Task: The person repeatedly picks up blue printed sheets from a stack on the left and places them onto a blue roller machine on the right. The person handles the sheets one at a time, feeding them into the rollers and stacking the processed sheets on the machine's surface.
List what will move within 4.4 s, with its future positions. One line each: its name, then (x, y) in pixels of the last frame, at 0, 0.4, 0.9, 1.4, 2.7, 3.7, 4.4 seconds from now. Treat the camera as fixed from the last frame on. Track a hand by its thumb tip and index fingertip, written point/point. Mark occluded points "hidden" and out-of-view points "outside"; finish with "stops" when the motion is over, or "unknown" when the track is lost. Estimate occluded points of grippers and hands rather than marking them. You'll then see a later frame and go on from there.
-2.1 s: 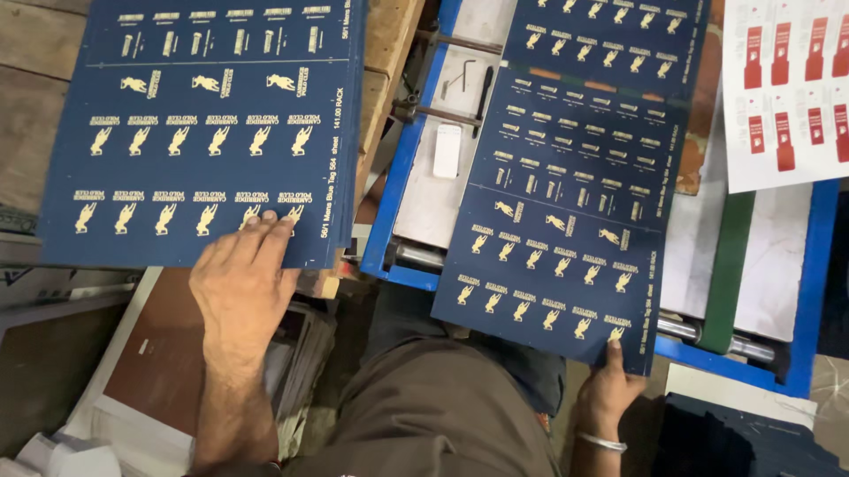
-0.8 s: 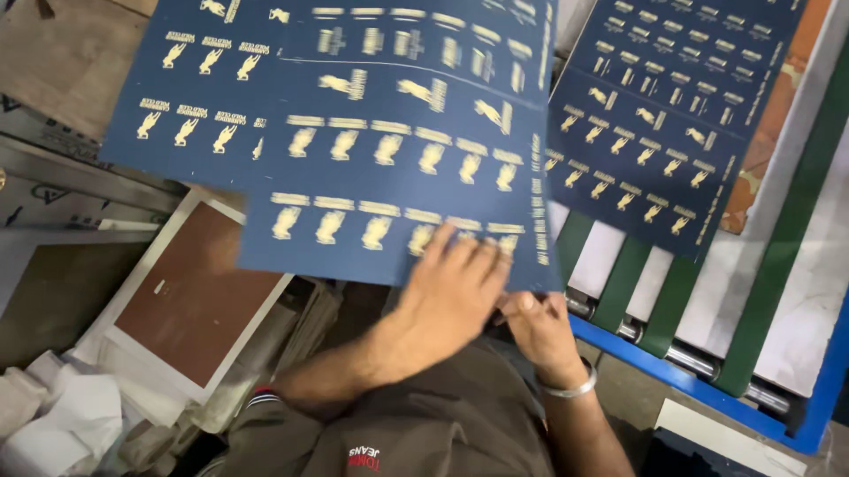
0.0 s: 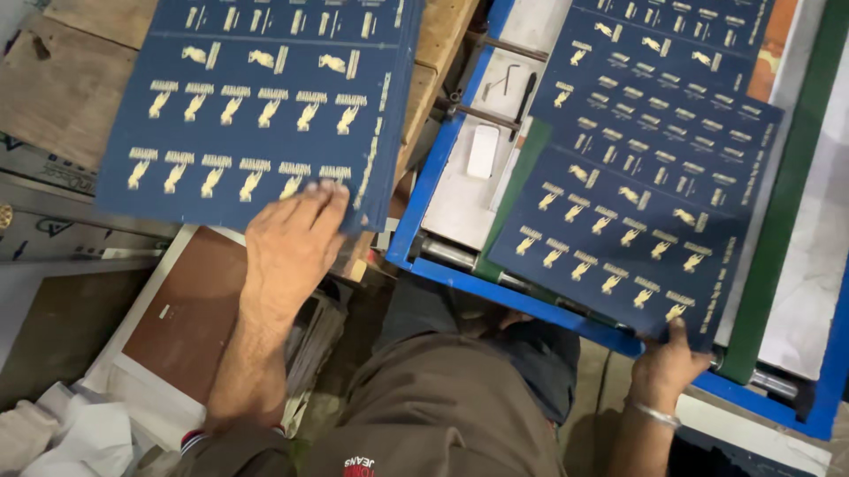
blue printed sheet: (634, 201) (599, 238) (614, 196) (623, 147) (672, 35) (672, 35) hidden
blue printed sheet: (259, 93) (259, 93) (259, 93) (259, 93) (637, 190) (613, 183) (667, 31)
left hand: (344, 230)/(343, 190) (335, 240)/(339, 188) (327, 234)/(338, 198) (331, 246)/(333, 198) (337, 232)/(327, 178) (333, 234)/(332, 193) (308, 199)/(312, 173)
right hand: (676, 321)/(697, 315) (637, 370)/(643, 363) (659, 317)/(671, 310) (651, 287)/(641, 285) (683, 310)/(698, 302) (658, 296)/(671, 294) (569, 278)/(559, 262)

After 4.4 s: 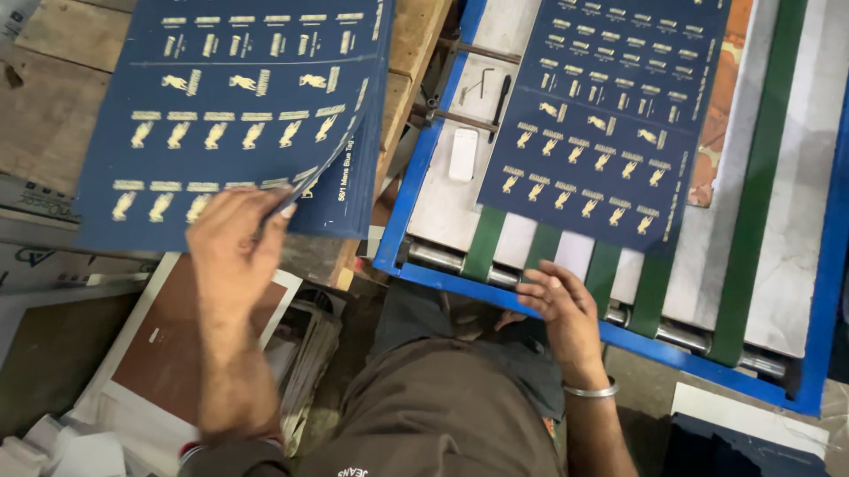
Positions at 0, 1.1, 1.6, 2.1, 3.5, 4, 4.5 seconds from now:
blue printed sheet: (232, 106) (605, 195) (574, 225) (586, 175) (615, 38) stops
blue printed sheet: hidden (239, 110) (239, 110) (239, 110) (581, 166) (570, 232) (580, 202)
left hand: (290, 214)/(292, 189) (323, 247)/(319, 201) (316, 243)/(320, 205) (319, 245)/(320, 209) (331, 230)/(308, 178) (316, 233)/(316, 198) (317, 234)/(317, 199)
right hand: (552, 277)/(542, 262) (655, 303)/(669, 293) (626, 349)/(637, 338) (637, 281)/(646, 281) (661, 287)/(673, 277) (631, 362)/(639, 350) (639, 319)/(648, 307)

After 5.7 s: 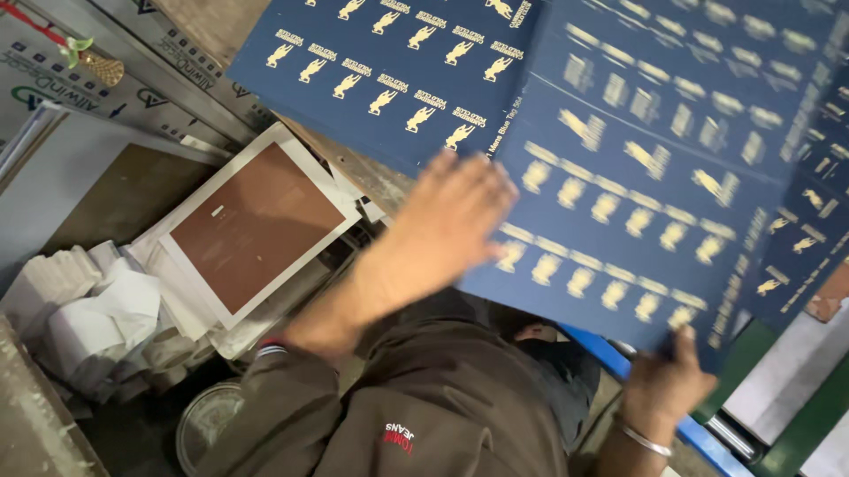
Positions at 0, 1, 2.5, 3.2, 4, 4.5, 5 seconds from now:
blue printed sheet: (650, 166) (745, 286) outside outside outside hidden hidden
blue printed sheet: (391, 60) (391, 60) (391, 60) (549, 103) (745, 278) (757, 239) outside
left hand: (504, 260)/(509, 184) (447, 193)/(469, 153) (436, 195)/(464, 160) (553, 303)/(577, 271) (442, 203)/(465, 163) (439, 203)/(460, 170) (431, 200)/(454, 166)
right hand: (686, 326)/(707, 313) (666, 420)/(676, 413) (659, 369)/(650, 354) (601, 335)/(594, 305) (715, 408)/(729, 403) (727, 364)/(727, 377) (668, 334)/(660, 322)

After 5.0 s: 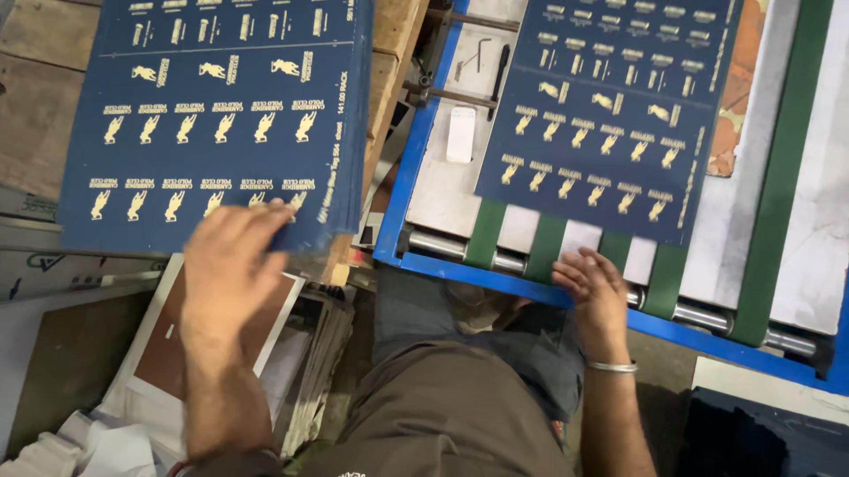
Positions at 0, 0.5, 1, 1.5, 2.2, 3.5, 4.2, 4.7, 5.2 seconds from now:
blue printed sheet: (210, 103) (380, 125) (621, 167) (579, 222) (597, 148) (618, 13) (618, 13) (618, 13) hidden
blue printed sheet: hidden (212, 102) (212, 102) (212, 102) (212, 102) (567, 144) (574, 215) (593, 166) (627, 19)
left hand: (279, 244)/(283, 206) (462, 323)/(458, 262) (319, 243)/(304, 185) (312, 238)/(307, 196) (313, 247)/(306, 201) (320, 228)/(294, 176) (306, 242)/(304, 196) (306, 242)/(307, 204) (262, 234)/(269, 193)
right hand: (590, 257)/(581, 248) (533, 252)/(526, 235) (690, 287)/(702, 275) (645, 359)/(648, 352) (669, 275)/(664, 268) (654, 268)/(673, 255) (635, 344)/(650, 334) (653, 283)/(667, 277) (607, 285)/(597, 273)

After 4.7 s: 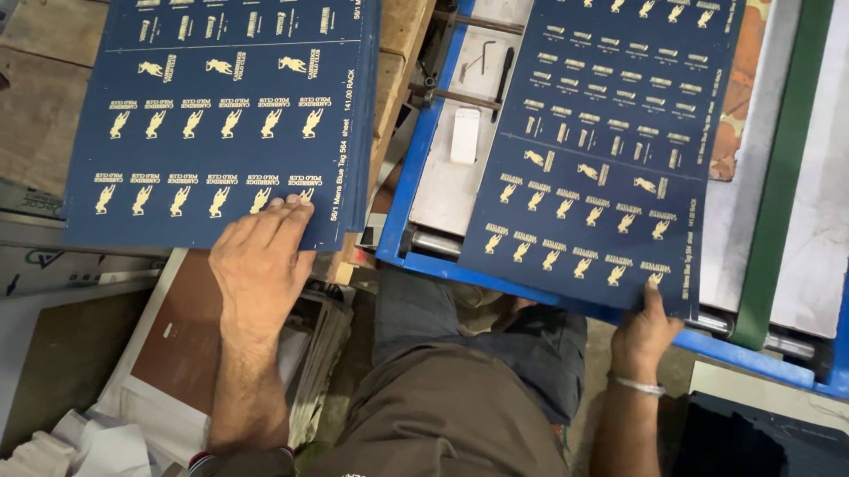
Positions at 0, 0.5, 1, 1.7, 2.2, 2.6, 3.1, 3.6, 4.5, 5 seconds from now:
blue printed sheet: (593, 167) (628, 21) (628, 21) (628, 21) (628, 21) (628, 21) hidden hidden hidden hidden
blue printed sheet: (219, 101) (213, 98) (363, 130) (616, 170) (577, 213) (590, 173) (587, 106) stops
blue printed sheet: hidden hidden (210, 101) (210, 101) (210, 101) (210, 101) (214, 99) (348, 140) (585, 190) (578, 212)
left hand: (306, 243)/(307, 205) (262, 235)/(269, 194) (466, 315)/(469, 260) (313, 242)/(307, 194) (305, 240)/(302, 198) (304, 238)/(305, 201) (264, 222)/(261, 192) (473, 324)/(469, 270) (300, 243)/(304, 194) (302, 238)/(305, 198)
right hand: (651, 282)/(664, 276) (605, 284)/(595, 273) (493, 268)/(482, 239) (672, 296)/(686, 290) (638, 348)/(647, 340) (655, 295)/(667, 287) (620, 294)/(609, 283) (497, 267)/(493, 239) (659, 317)/(670, 304) (642, 344)/(648, 336)

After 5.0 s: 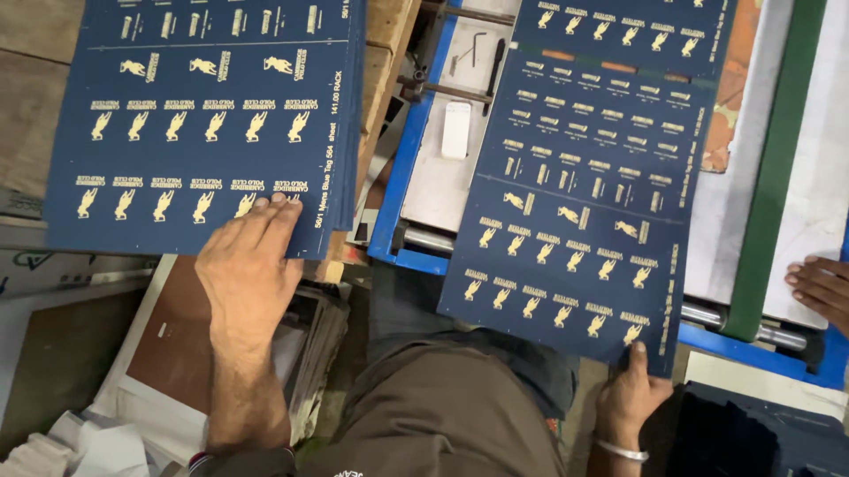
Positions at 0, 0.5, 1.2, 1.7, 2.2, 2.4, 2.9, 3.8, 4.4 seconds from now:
blue printed sheet: (573, 212) (588, 154) (682, 74) (682, 74) (682, 74) (682, 74) (682, 74) hidden hidden
blue printed sheet: (199, 103) (199, 103) (330, 126) (351, 108) (593, 148) (620, 170) (578, 185) (596, 77) (596, 77)
blue printed sheet: hidden hidden (191, 96) (191, 96) (191, 96) (191, 96) (191, 96) (191, 107) (505, 117)
left hand: (292, 245)/(293, 204) (290, 241)/(293, 204) (431, 285)/(441, 246) (460, 341)/(457, 283) (308, 233)/(283, 181) (292, 239)/(287, 194) (286, 237)/(285, 205) (263, 217)/(262, 186) (327, 240)/(287, 178)
right hand: (637, 343)/(643, 334) (644, 275)/(646, 272) (512, 299)/(494, 254) (496, 241)/(483, 224) (694, 269)/(707, 254) (701, 300)/(713, 285) (666, 319)/(673, 304) (569, 264)/(559, 246) (611, 242)/(622, 226)

